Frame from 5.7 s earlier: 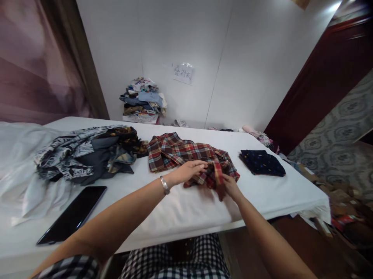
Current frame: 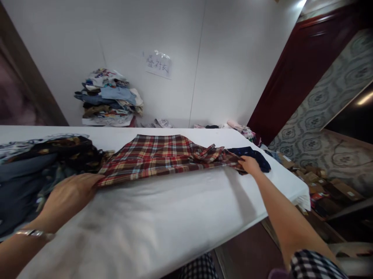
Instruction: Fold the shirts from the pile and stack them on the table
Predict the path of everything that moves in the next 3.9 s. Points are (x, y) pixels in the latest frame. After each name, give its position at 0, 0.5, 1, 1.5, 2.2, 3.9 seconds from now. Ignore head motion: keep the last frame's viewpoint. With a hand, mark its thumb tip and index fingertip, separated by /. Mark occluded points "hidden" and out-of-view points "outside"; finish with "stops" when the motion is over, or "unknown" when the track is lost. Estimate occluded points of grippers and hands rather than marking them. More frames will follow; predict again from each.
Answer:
red and brown plaid shirt: (163, 157) (163, 172) stops
left hand: (98, 188)/(107, 180) (106, 208)/(112, 194) (107, 189)/(104, 182) (142, 181)/(143, 173) (172, 181)/(173, 179) (128, 179)/(123, 170)
right hand: (238, 163)/(237, 163) (230, 179)/(225, 176) (229, 172)/(227, 164) (226, 168)/(219, 160) (217, 151)/(215, 152) (224, 179)/(218, 178)

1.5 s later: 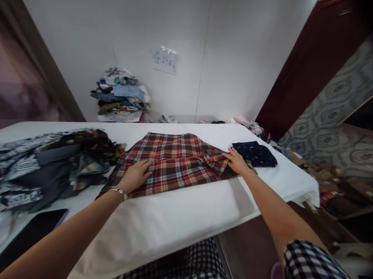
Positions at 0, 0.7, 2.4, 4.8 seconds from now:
red and brown plaid shirt: (170, 164) (169, 162) (171, 163) (163, 171)
left hand: (150, 171)/(151, 164) (178, 171)/(178, 170) (138, 167)/(134, 160) unknown
right hand: (230, 161)/(223, 153) (221, 145)/(219, 146) (228, 172)/(222, 171) (247, 168)/(247, 161)

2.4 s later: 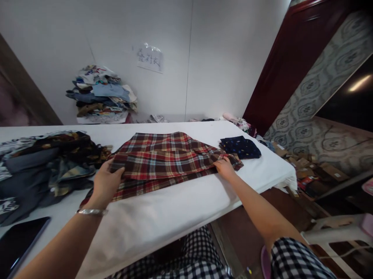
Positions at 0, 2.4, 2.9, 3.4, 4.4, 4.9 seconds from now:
red and brown plaid shirt: (161, 163) (153, 170) (153, 171) (149, 170) (152, 171) (152, 171)
right hand: (217, 167)/(212, 166) (234, 161)/(234, 155) (233, 158)/(234, 159) (248, 170)/(247, 167) (229, 177)/(227, 179) (237, 181)/(233, 182)

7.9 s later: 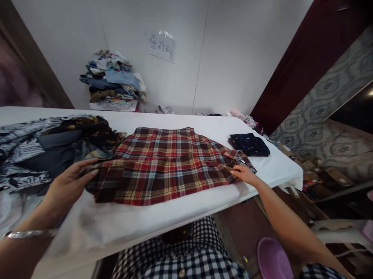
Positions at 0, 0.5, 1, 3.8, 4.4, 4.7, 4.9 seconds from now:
right hand: (230, 172)/(232, 175) (234, 177)/(236, 180) (229, 176)/(232, 180) (249, 172)/(248, 166) (204, 145)/(203, 141) (202, 133)/(201, 136) (192, 134)/(192, 135)

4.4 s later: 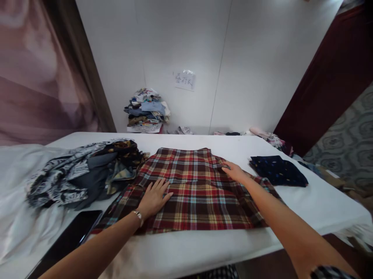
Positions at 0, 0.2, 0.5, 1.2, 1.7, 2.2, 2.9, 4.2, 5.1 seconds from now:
red and brown plaid shirt: (188, 190) (188, 190) (183, 191) (185, 187) (182, 195) (185, 191) (192, 184) (195, 195) (187, 195)
left hand: (170, 193)/(170, 183) (170, 194)/(170, 183) (171, 196)/(170, 184) (171, 193)/(170, 183) (172, 192)/(170, 183) (172, 193)/(170, 183) (176, 157)/(177, 149) (148, 185)/(154, 187) (146, 187)/(150, 185)
right hand: (223, 168)/(221, 164) (220, 154)/(219, 157) (210, 154)/(210, 155) (219, 143)/(218, 145) (209, 160)/(210, 164) unknown

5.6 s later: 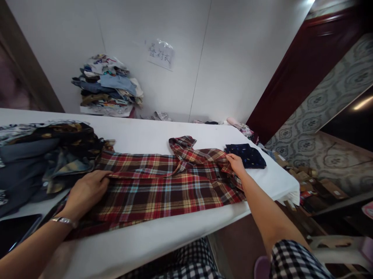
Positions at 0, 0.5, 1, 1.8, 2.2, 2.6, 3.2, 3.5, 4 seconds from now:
red and brown plaid shirt: (162, 184) (163, 185) (164, 183) (163, 185) (164, 185) (163, 186) (161, 192) (158, 187) (161, 190)
left hand: (108, 177)/(111, 174) (103, 177)/(108, 176) (105, 182)/(112, 178) (108, 187)/(117, 183) (105, 196)/(119, 191) (117, 193)/(119, 192) (120, 196)/(122, 192) (126, 184)/(128, 179) (170, 178)/(177, 164)
right hand: (224, 157)/(222, 158) (225, 168)/(225, 170) (225, 167)/(222, 164) (192, 179)/(188, 182) (193, 180)/(187, 181) (198, 159)/(195, 158) (189, 148)/(193, 149) (195, 136)/(198, 136) (191, 182)/(184, 179)

